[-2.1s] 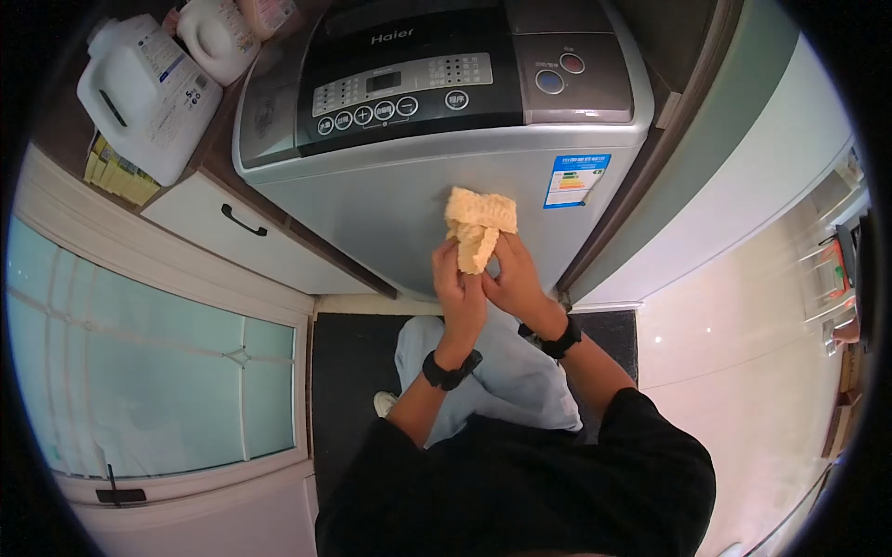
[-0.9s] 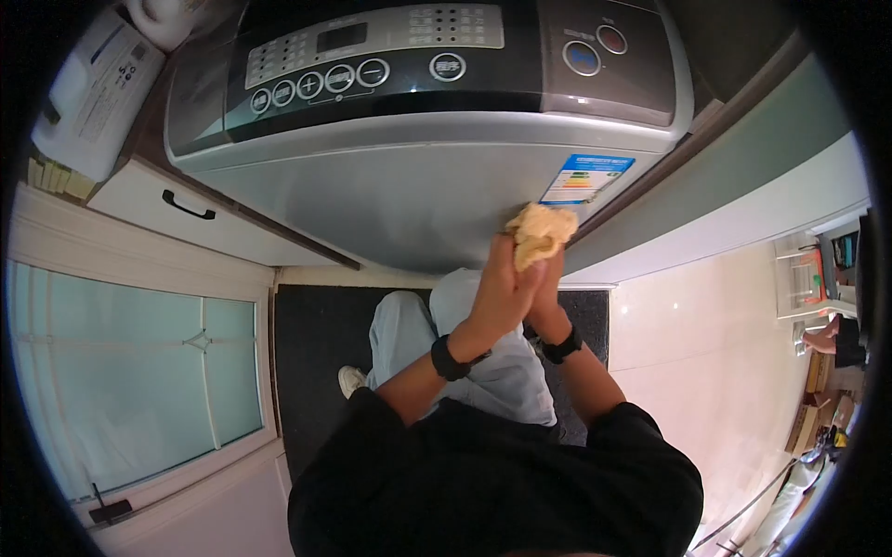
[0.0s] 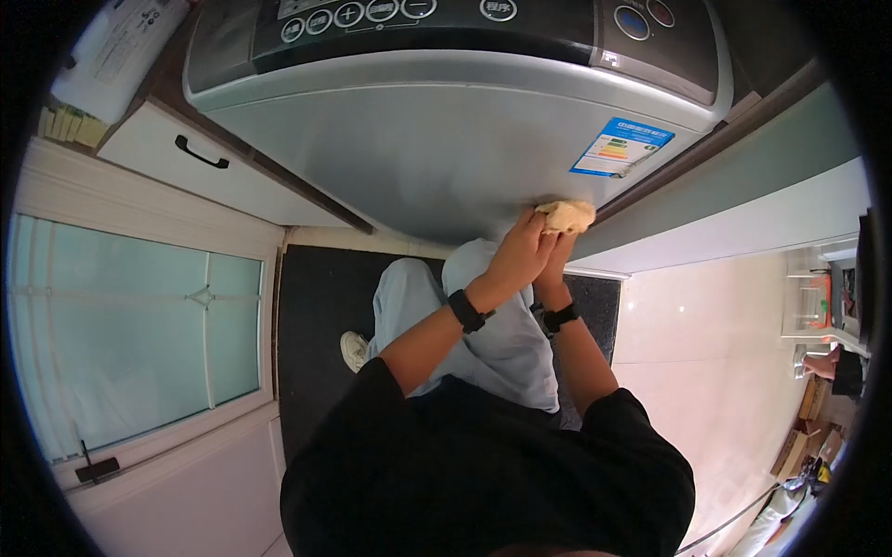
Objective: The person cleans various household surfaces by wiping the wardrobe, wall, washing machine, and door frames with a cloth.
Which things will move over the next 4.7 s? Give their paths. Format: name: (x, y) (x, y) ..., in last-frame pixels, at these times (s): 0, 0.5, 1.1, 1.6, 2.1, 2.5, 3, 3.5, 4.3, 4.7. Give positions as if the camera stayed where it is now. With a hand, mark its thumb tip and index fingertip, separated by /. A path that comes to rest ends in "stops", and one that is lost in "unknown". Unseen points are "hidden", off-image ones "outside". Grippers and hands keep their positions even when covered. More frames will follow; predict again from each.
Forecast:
yellow cleaning cloth: (566, 216) (523, 173) (326, 179) (458, 166) (339, 186) (454, 182) (427, 158) (418, 177) (305, 143) (492, 177)
left hand: (554, 233)/(547, 219) (509, 206)/(506, 186) (316, 201)/(320, 197) (439, 201)/(443, 178) (334, 205)/(344, 188) (436, 221)/(440, 193) (421, 210)/(406, 166) (418, 180)/(378, 145) (323, 165)/(304, 144) (492, 203)/(491, 175)
right hand: (535, 226)/(547, 212) (484, 207)/(499, 178) (337, 239)/(330, 207) (423, 214)/(435, 189) (348, 228)/(347, 210) (442, 236)/(445, 197) (403, 191)/(422, 158) (465, 263)/(466, 222) (341, 211)/(292, 165) (483, 230)/(499, 187)

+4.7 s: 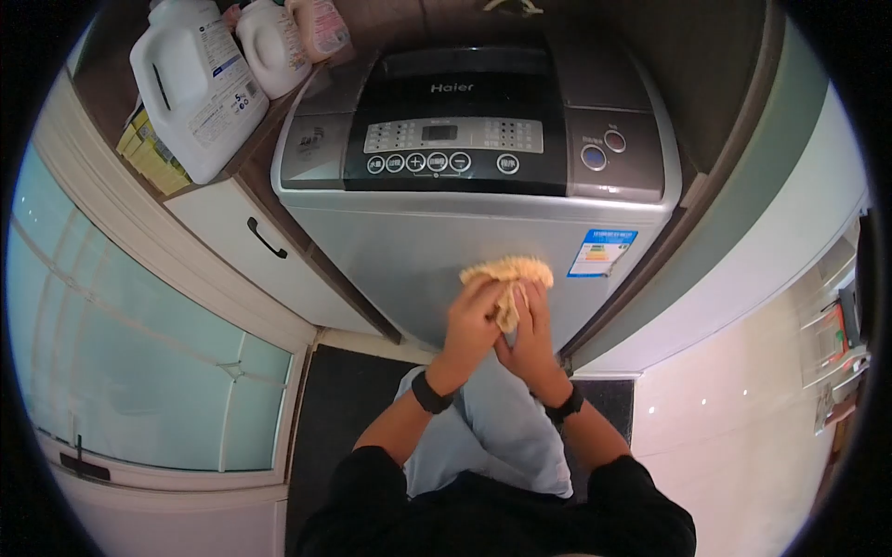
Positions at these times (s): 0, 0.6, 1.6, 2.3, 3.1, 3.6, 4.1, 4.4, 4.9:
yellow cleaning cloth: (507, 283) (401, 254) (429, 265) (440, 322) (245, 267) hidden hidden hidden hidden
left hand: (507, 302)/(506, 281) (411, 271)/(394, 252) (438, 282)/(424, 256) (446, 333)/(437, 318) (261, 294)/(245, 266) unknown
right hand: (501, 325)/(512, 289) (417, 303)/(394, 266) (447, 314)/(432, 274) (451, 353)/(441, 322) (253, 288)/(230, 256) unknown

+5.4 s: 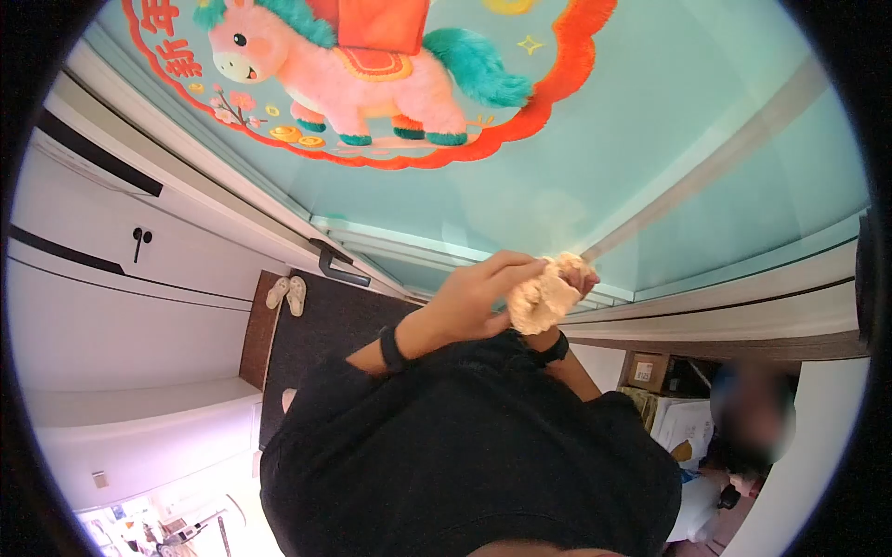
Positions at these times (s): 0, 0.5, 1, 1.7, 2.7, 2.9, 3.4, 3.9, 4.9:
yellow cleaning cloth: (548, 294) (631, 280) (642, 315) (618, 316) (619, 318) (622, 312) (563, 290) (553, 263) (335, 235)
left hand: (523, 303)/(539, 264) (586, 291)/(618, 255) (601, 323)/(642, 306) (588, 335)/(622, 324) (594, 337)/(623, 323) (592, 334)/(625, 320) (542, 311)/(564, 288) (551, 273)/(545, 247) (323, 246)/(318, 227)
right hand: (495, 278)/(522, 266) (583, 254)/(653, 241) (600, 298)/(654, 289) (579, 294)/(614, 286) (567, 296)/(604, 281) (567, 300)/(604, 280) (513, 276)/(564, 265) (536, 263)/(552, 235) (329, 251)/(333, 222)

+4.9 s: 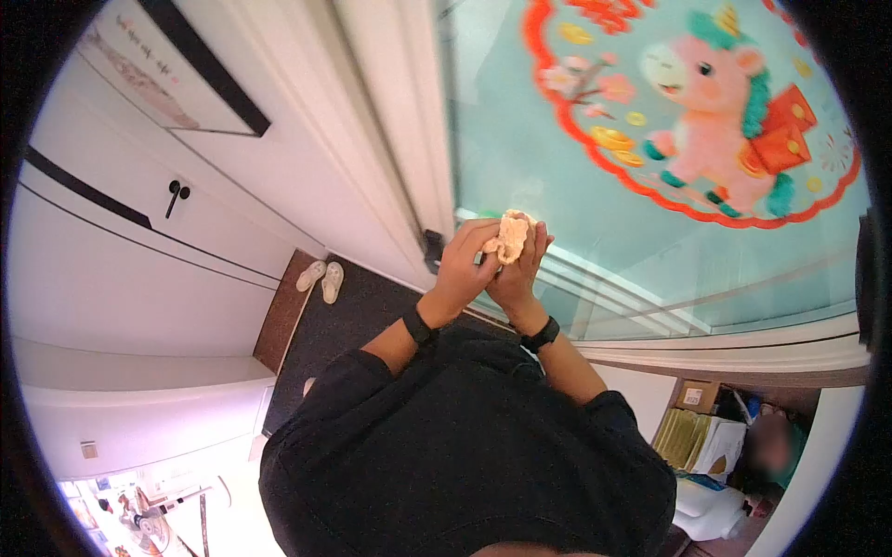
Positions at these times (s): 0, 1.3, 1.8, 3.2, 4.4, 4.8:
yellow cleaning cloth: (511, 237) (382, 214) (358, 180) (190, 143) (188, 139) (181, 143)
left hand: (500, 245)/(503, 225) (381, 222)/(368, 201) (367, 188)/(342, 172) (183, 162)/(181, 142) (184, 150)/(182, 133) (181, 151)/(180, 139)
right hand: (488, 250)/(509, 222) (378, 220)/(380, 205) (343, 202)/(351, 175) (192, 154)/(193, 141) (187, 149)/(187, 128) (181, 153)/(180, 133)

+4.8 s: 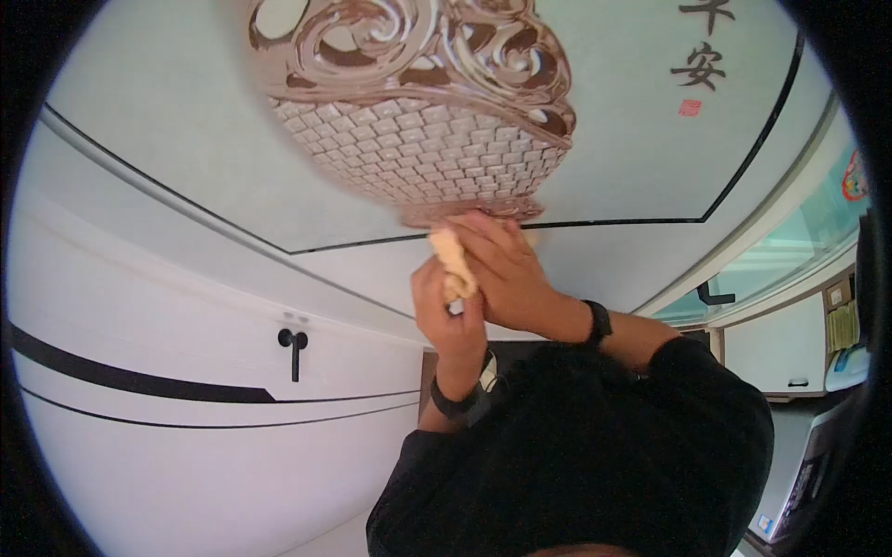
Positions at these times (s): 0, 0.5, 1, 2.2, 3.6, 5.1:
yellow cleaning cloth: (454, 262) (602, 218) (477, 138) (616, 235) (525, 196) (671, 132)
left hand: (463, 277)/(450, 255) (587, 247)/(570, 204) (486, 209)/(447, 165) (599, 264)/(605, 224) (507, 226)/(481, 191) (662, 168)/(654, 128)
right hand: (457, 282)/(442, 242) (589, 266)/(591, 251) (502, 232)/(487, 191) (580, 283)/(596, 241) (513, 256)/(507, 218) (649, 213)/(661, 150)

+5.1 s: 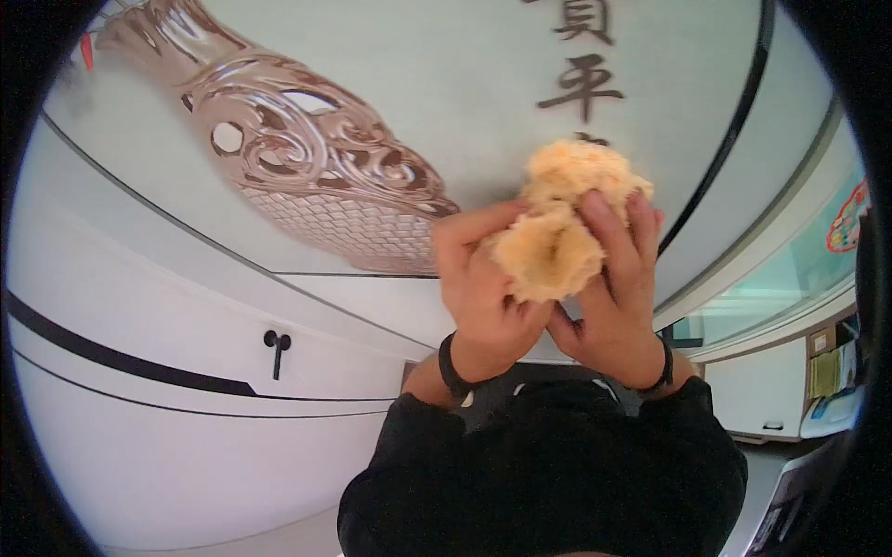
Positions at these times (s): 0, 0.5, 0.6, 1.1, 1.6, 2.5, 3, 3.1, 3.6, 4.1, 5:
yellow cleaning cloth: (566, 217) (655, 278) (676, 272) (609, 297) (500, 312) (260, 439) (215, 449) (217, 455) (205, 443) (235, 441) (217, 446)
left hand: (550, 253)/(528, 224) (642, 305)/(650, 283) (666, 296)/(681, 273) (600, 318)/(597, 300) (498, 332)/(490, 318) (274, 452)/(251, 445) (221, 451)/(208, 448) (221, 454)/(210, 452) (206, 444)/(195, 442) (238, 447)/(229, 442) (218, 446)/(207, 445)
right hand: (542, 289)/(546, 238) (624, 323)/(654, 252) (643, 301)/(676, 221) (580, 333)/(615, 292) (495, 339)/(498, 311) (261, 429)/(253, 426) (224, 449)/(208, 448) (228, 455)/(213, 454) (215, 445)/(203, 440) (248, 446)/(233, 442) (226, 444)/(211, 445)

